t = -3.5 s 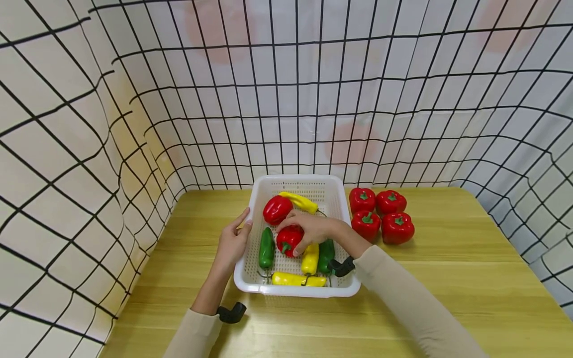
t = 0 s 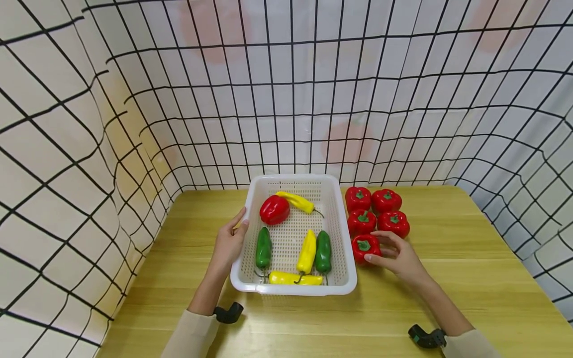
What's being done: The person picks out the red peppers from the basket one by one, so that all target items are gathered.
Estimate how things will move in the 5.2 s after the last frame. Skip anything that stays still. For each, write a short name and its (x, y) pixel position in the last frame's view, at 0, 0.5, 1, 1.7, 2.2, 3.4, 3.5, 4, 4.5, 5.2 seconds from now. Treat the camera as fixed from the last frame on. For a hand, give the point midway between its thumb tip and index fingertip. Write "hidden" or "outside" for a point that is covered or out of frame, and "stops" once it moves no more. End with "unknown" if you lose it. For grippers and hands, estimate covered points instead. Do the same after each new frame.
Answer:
right hand: (373, 244) (375, 243) (382, 242) (360, 208) (321, 191) (287, 197) (287, 199) (282, 206) stops

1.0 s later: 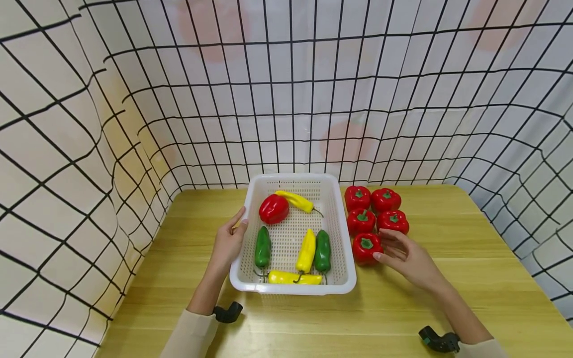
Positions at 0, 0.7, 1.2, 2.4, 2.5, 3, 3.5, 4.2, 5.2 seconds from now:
red bell pepper: (274, 209) (274, 209) (274, 209) (274, 209) (273, 209) (272, 214) (273, 214) (280, 210) (297, 203)
right hand: (381, 241) (359, 208) (321, 190) (286, 196) (286, 198) (281, 205) (280, 205) (282, 207) (299, 202)

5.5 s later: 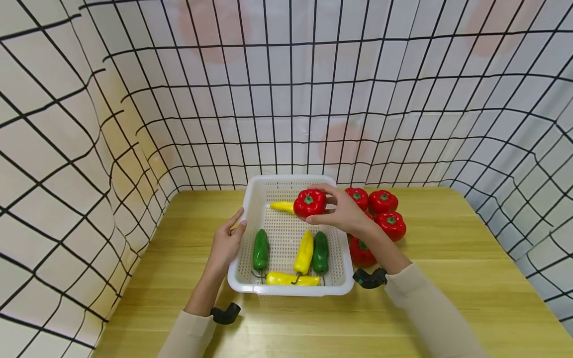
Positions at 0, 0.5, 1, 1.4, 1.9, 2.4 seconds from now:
red bell pepper: (310, 204) (341, 211) (375, 219) (395, 228) (401, 243) (396, 249)
right hand: (311, 203) (345, 209) (381, 217) (402, 226) (409, 241) (404, 246)

